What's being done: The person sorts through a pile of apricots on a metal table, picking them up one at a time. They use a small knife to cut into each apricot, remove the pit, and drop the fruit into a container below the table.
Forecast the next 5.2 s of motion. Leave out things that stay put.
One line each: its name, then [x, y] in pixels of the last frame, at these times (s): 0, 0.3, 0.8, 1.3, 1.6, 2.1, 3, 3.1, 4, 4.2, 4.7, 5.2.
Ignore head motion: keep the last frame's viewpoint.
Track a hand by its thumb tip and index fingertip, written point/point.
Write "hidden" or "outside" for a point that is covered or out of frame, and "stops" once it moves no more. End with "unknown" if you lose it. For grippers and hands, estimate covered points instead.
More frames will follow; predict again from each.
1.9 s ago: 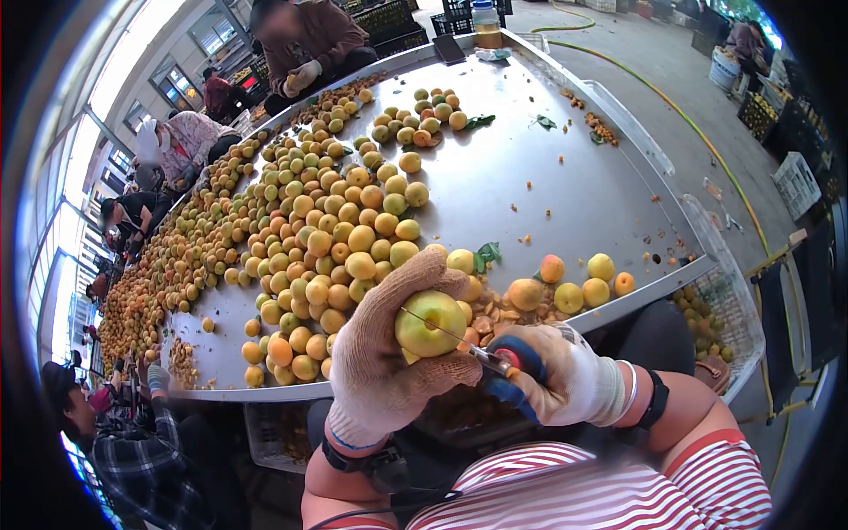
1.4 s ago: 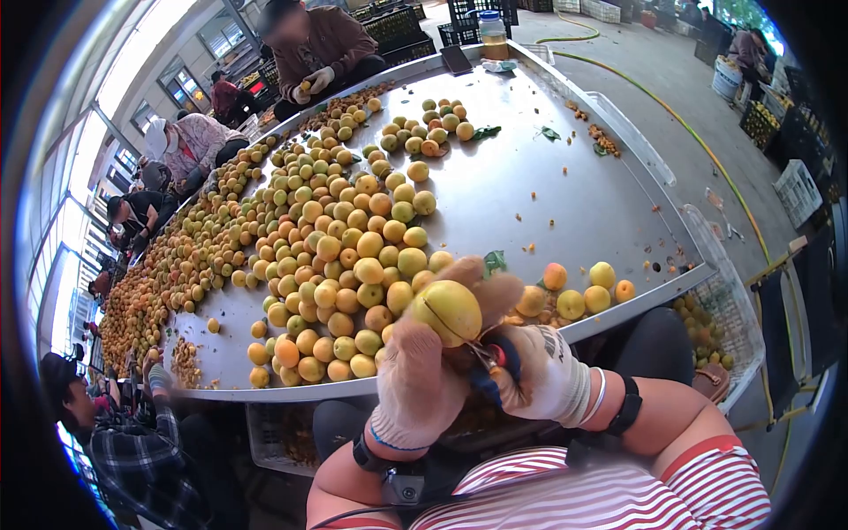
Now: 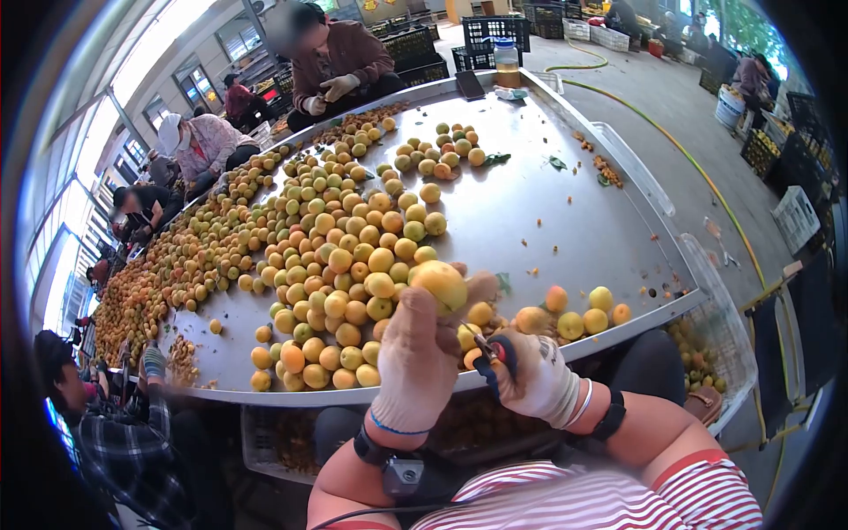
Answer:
curved knife with red handle: [485, 347] [495, 336] [541, 293] [532, 314] [553, 317] [594, 318] [622, 288] [615, 284] [570, 291] [582, 311] [599, 281] [554, 311]
yellow-green apricot: [437, 288] [409, 290] [448, 308] [481, 323] [499, 331] [496, 329] hidden hidden hidden hidden [530, 344] hidden
left hand: [422, 292]/[465, 275] [378, 289]/[423, 269] [512, 331]/[503, 311] [513, 341]/[507, 323] [482, 299]/[509, 324] [477, 333]/[506, 308] [544, 359]/[545, 319] [537, 357]/[537, 318] [548, 356]/[554, 313] [515, 362]/[526, 317] [545, 363]/[547, 328] [540, 356]/[545, 324]
right hand: [488, 360]/[490, 333] [490, 351]/[487, 336] [508, 299]/[507, 301] [511, 324]/[516, 311] [513, 330]/[518, 318] [539, 328]/[551, 344] [605, 274]/[571, 278] [600, 279]/[561, 269] [539, 289]/[520, 295] [537, 297]/[527, 299] [548, 286]/[543, 304] [509, 304]/[508, 313]

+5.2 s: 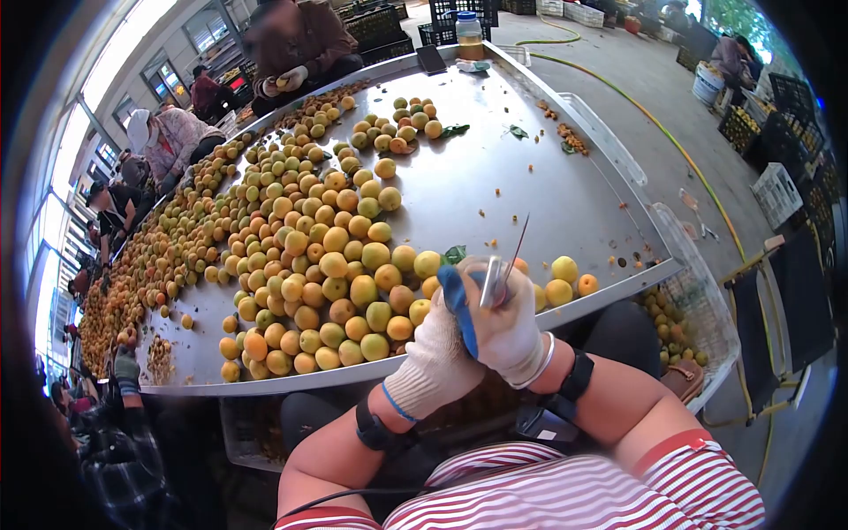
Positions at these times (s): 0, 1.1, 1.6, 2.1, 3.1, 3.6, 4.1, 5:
curved knife with red handle: [500, 282] [440, 277] [462, 246] [506, 193] [458, 289] [457, 295] [464, 263] [442, 324]
yellow apricot with brown speckles: hidden hidden hidden [497, 290] [420, 292] [420, 296] [413, 285] [383, 290]
left hand: [492, 333]/[495, 297] [450, 298]/[440, 283] [491, 375]/[486, 361] [505, 306]/[492, 279] [428, 305]/[423, 264] [441, 313]/[414, 266] [424, 296]/[424, 257] [361, 315]/[395, 238]
right hand: [448, 276]/[449, 286] [434, 290]/[440, 272] [456, 262]/[457, 257] [501, 208]/[507, 207] [462, 305]/[451, 301] [451, 312]/[445, 301] [486, 248]/[476, 305] [455, 342]/[443, 322]

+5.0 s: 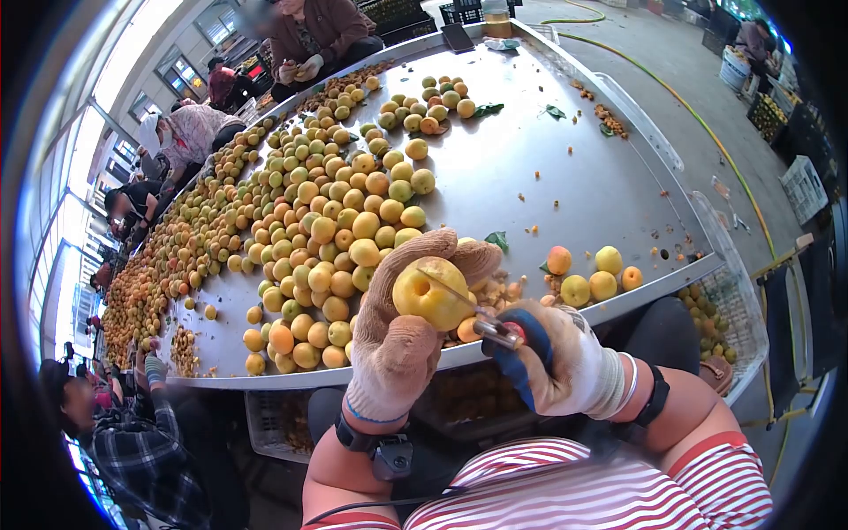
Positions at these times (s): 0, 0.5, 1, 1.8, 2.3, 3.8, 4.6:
curved knife with red handle: [493, 327] [536, 335] [539, 342] [512, 373] [515, 386] [556, 387] [559, 377]
yellow apricot with brown speckles: [431, 294] [412, 315] [430, 340] [439, 349] [425, 364] [433, 403] [466, 413]
left hand: [408, 330]/[440, 230] [362, 328]/[434, 253] [397, 391]/[441, 259] [459, 448]/[438, 272] [484, 435]/[421, 292] [421, 517]/[413, 294] [493, 451]/[473, 327]
right hand: [507, 348]/[494, 326] [534, 359]/[506, 326] [532, 360]/[502, 331] [512, 389]/[495, 352] [508, 392]/[490, 358] [529, 403]/[493, 372] [521, 409]/[495, 370]

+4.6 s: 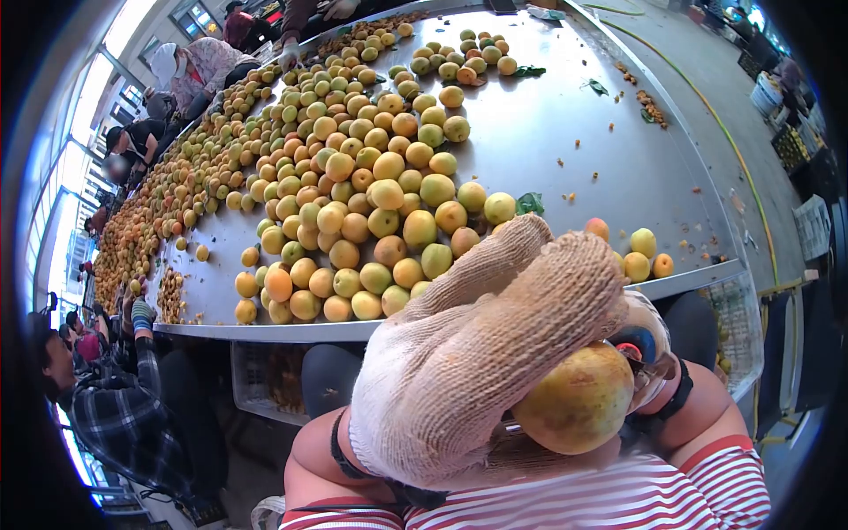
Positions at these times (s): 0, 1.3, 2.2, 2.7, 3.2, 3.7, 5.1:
curved knife with red handle: [628, 355] [565, 349] [560, 297] [540, 290] [522, 283] [570, 221] [651, 270]
yellow apricot with brown speckles: [572, 395] [532, 304] [551, 243] [508, 227] [429, 188] [525, 252] [531, 260]
left hand: [580, 442]/[615, 278] [535, 449]/[495, 191] [559, 279]/[541, 202] [480, 220]/[526, 194] [356, 174]/[456, 161] [516, 230]/[520, 220] [513, 228]/[555, 219]
right hand: [581, 390]/[556, 341] [555, 369]/[554, 322] [553, 310]/[556, 272] [542, 311]/[548, 274] [529, 302]/[539, 284] [551, 235]/[548, 218] [603, 286]/[602, 292]

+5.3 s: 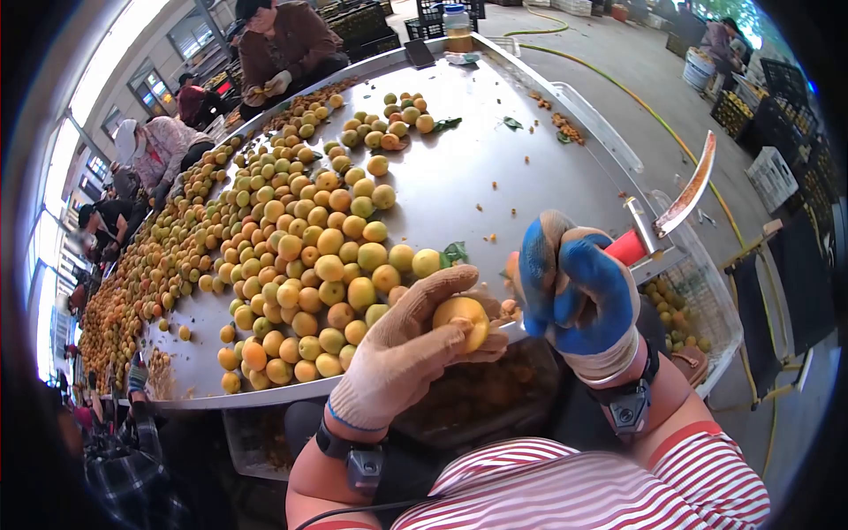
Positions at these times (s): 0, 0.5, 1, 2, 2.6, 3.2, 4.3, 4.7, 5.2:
curved knife with red handle: [647, 233] [677, 269] [593, 255] [557, 224] [574, 195] [574, 155] [477, 240] [494, 216] [488, 240]
yellow apricot with brown speckles: [460, 323] [495, 342] [486, 331] [481, 307] [460, 315] [482, 389] hidden hidden hidden
red-blushed orange apricot: [514, 264] [514, 264] [514, 264] [514, 264] [514, 264] [514, 264] [417, 287] [413, 290] [417, 296]
left hand: [459, 325]/[474, 282] [501, 355]/[500, 301] [488, 343]/[480, 294] [492, 328]/[487, 289] [463, 291]/[463, 287] [501, 356]/[495, 341] [436, 317]/[427, 259] [434, 312]/[415, 260] [415, 311]/[425, 259]
right hand: [555, 251]/[526, 277] [600, 265]/[579, 322] [519, 248]/[516, 296] [516, 217]/[518, 247] [536, 185]/[531, 219] [553, 166]/[552, 179] [485, 252]/[466, 260] [490, 226]/[482, 240] [501, 241]/[480, 263]

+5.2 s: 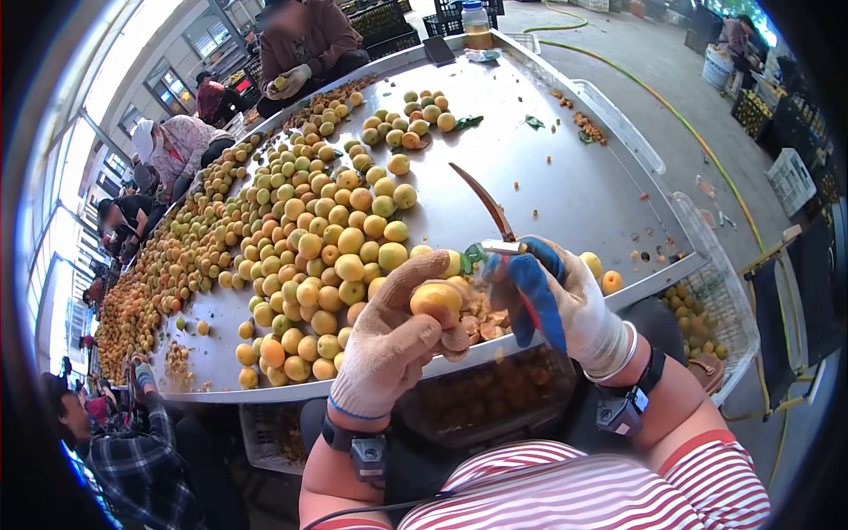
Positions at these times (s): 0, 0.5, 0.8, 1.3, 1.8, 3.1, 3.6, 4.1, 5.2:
curved knife with red handle: [509, 248] [482, 305] [483, 310] [490, 279] [460, 328] [473, 273] [482, 267] [487, 266] [489, 257]
red-blushed orange apricot: [436, 303] [439, 311] [443, 318] [433, 301] [404, 302] [446, 311] [453, 306] [445, 310] [463, 309]
left hand: [434, 319]/[446, 265] [450, 334]/[451, 280] [459, 337]/[448, 283] [433, 315]/[444, 269] [422, 331]/[403, 260] [462, 330]/[448, 273] [439, 315]/[441, 272] [468, 316]/[461, 284] [468, 284]/[472, 272]
right hand: [522, 249]/[501, 270] [487, 321]/[476, 313] [482, 326]/[467, 308] [519, 269]/[499, 337] [474, 341]/[468, 329] [464, 297]/[455, 296] [488, 304]/[469, 316] [481, 292]/[465, 286] [485, 273]/[473, 266]

